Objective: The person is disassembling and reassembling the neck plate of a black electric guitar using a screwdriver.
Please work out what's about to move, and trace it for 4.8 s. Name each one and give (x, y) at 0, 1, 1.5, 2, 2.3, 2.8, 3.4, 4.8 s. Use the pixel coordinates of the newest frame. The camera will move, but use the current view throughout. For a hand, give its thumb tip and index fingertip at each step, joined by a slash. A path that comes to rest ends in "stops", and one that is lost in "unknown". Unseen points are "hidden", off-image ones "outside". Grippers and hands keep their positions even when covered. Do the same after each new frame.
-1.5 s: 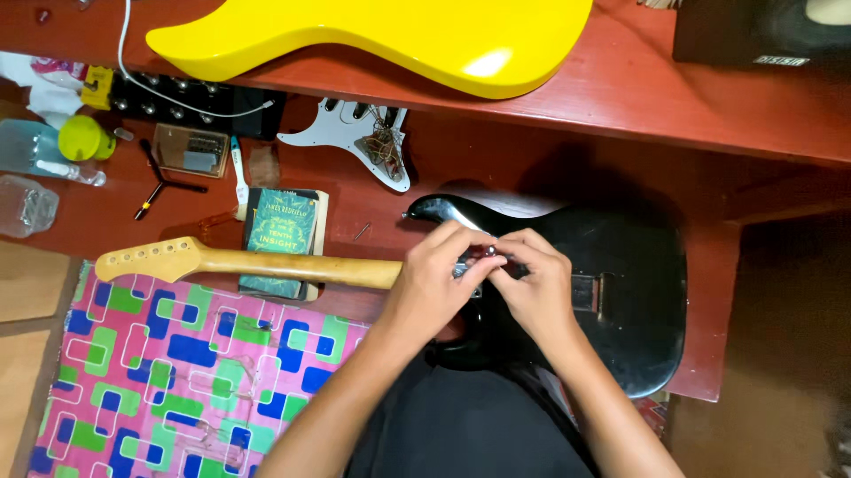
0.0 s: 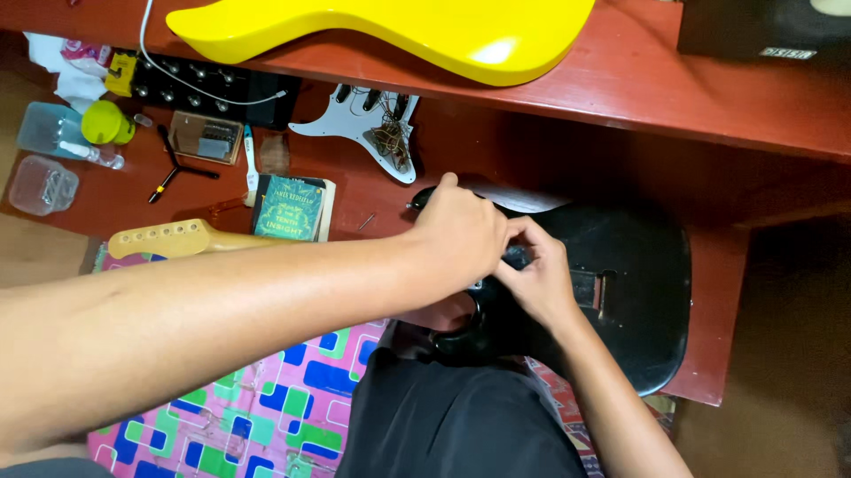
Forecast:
left hand: (494, 230)/(481, 235) (504, 235)/(492, 222) (510, 242)/(502, 217) (491, 236)/(470, 241) (489, 238)/(499, 230) (512, 232)/(497, 217) (503, 259)/(507, 243) (500, 260)/(500, 251)
right hand: (482, 255)/(496, 242) (492, 241)/(507, 230) (499, 239)/(501, 240) (474, 254)/(493, 249) (490, 240)/(497, 246) (495, 240)/(497, 241) (495, 263)/(514, 256) (506, 244)/(518, 273)

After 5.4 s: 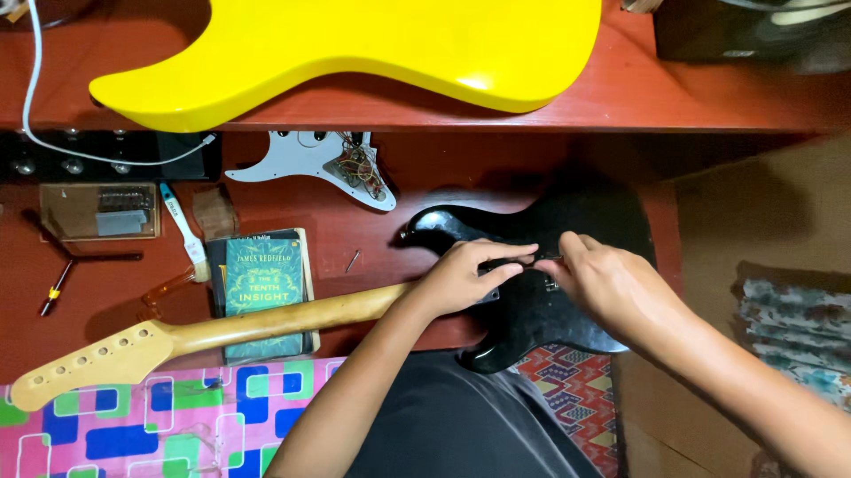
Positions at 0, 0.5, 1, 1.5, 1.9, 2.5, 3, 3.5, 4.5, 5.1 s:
red-handled screwdriver: (535, 262) (545, 272) (538, 271) (538, 262) (533, 250) (533, 256) (513, 258) (546, 267) stops
left hand: (519, 269)/(538, 247) (525, 273)/(537, 274) (520, 273)/(526, 272) (518, 270)/(522, 268) (509, 267)/(514, 265) (512, 269)/(512, 267) (492, 265)/(493, 267) (479, 286)/(480, 267) (480, 274)/(485, 271) (483, 271)/(488, 267)
right hand: (552, 263)/(566, 270) (555, 266)/(594, 272) (552, 282)/(559, 272) (555, 268)/(566, 263) (542, 255)/(581, 253) (550, 260)/(562, 250) (535, 283)/(529, 241) (554, 262)/(542, 260) (544, 269)/(535, 268) (549, 262)/(538, 263)

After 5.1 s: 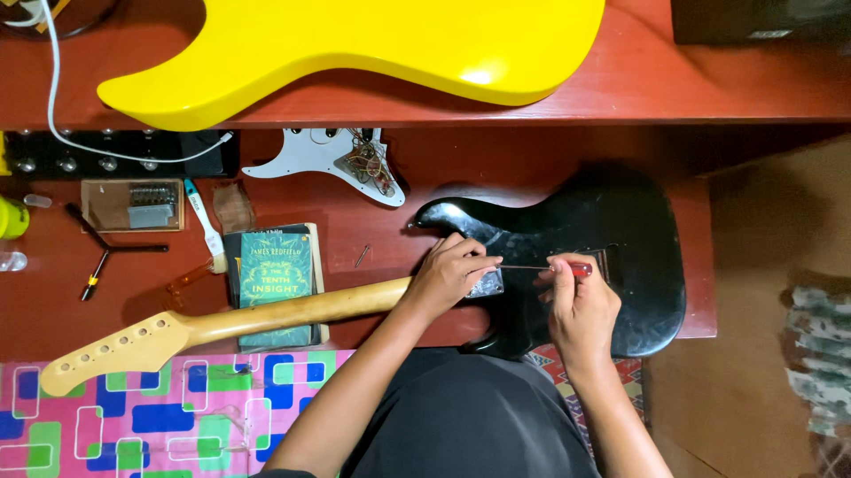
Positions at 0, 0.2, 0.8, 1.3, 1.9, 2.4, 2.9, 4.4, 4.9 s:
red-handled screwdriver: (551, 268) (546, 266) (527, 254) (530, 260) (527, 257) (544, 249) (530, 253) (513, 243) (512, 240)
left hand: (494, 268)/(499, 264) (495, 267)/(499, 262) (548, 262)/(555, 242) (548, 268)/(545, 252) (556, 263)/(537, 242) (564, 266)/(563, 241) (548, 263)/(543, 249) (516, 245)/(522, 232) (520, 244)/(510, 230)
right hand: (559, 260)/(548, 261) (554, 257)/(545, 259) (535, 263)/(570, 217) (519, 273)/(523, 237) (517, 256)/(518, 248) (535, 252)/(538, 231) (522, 268)/(526, 246) (507, 259)/(526, 228) (504, 263)/(521, 242)

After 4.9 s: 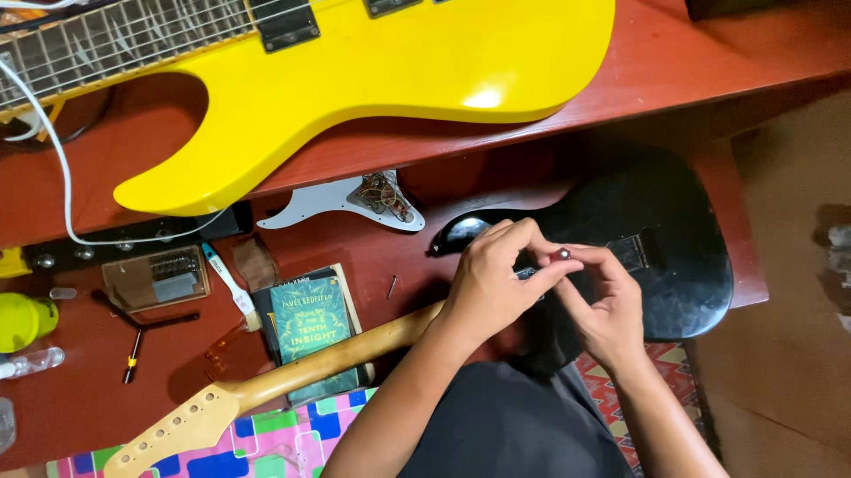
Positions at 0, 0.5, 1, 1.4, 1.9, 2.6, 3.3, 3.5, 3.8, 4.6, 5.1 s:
red-handled screwdriver: (556, 258) (588, 267) (620, 256) (588, 247) (599, 255) (599, 252) (595, 257) (577, 256) (582, 266) (607, 260) (677, 232)
long metal screw: hidden hidden hidden hidden hidden hidden hidden hidden hidden (532, 280) (488, 279)
left hand: (571, 265)/(556, 252) (613, 275)/(595, 255) (652, 264)/(654, 236) (613, 253)/(610, 233) (622, 260)/(606, 246) (628, 253)/(623, 241) (624, 263)/(617, 241) (600, 261)/(584, 247) (605, 270)/(593, 257) (544, 279)/(550, 271) (498, 270)/(498, 260)
right hand: (548, 279)/(562, 254) (568, 277)/(577, 260) (594, 263)/(595, 249) (584, 256)/(577, 230) (598, 267)/(587, 245) (591, 266)/(585, 227) (587, 264)/(588, 254) (576, 277)/(574, 248) (575, 273)/(572, 244) (605, 265)/(596, 239) (664, 231)/(653, 223)

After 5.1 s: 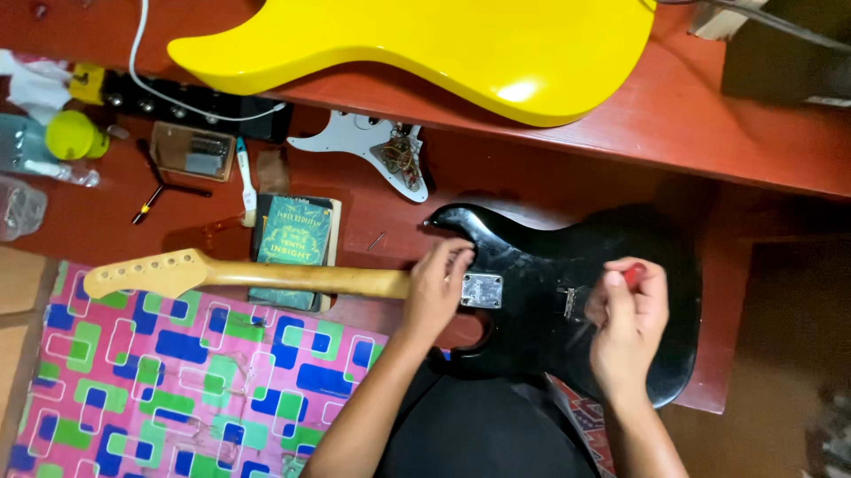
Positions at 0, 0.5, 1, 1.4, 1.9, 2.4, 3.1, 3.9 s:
red-handled screwdriver: (628, 278) (512, 279) (462, 282) (235, 240) (246, 136) (165, 174) outside (246, 448)
chrome neck plate: (481, 291) (488, 290) (430, 289) (197, 250) (223, 145) (160, 142) stops
long metal screw: (375, 242) (351, 256) (323, 274) (214, 252) (92, 227) outside hidden hidden
long metal screw: (453, 259) (387, 270) (322, 282) (211, 258) (87, 232) outside hidden hidden
left hand: (465, 255)/(469, 247) (382, 233)/(374, 229) (328, 269)/(335, 268) (145, 381)/(147, 379) (58, 285)/(67, 279) outside outside (264, 428)/(275, 422)
right hand: (615, 271)/(611, 262) (492, 310)/(509, 285) (439, 284)/(450, 303) (215, 250)/(237, 254) (233, 146)/(251, 144) (171, 146)/(202, 147) outside (236, 439)/(248, 420)

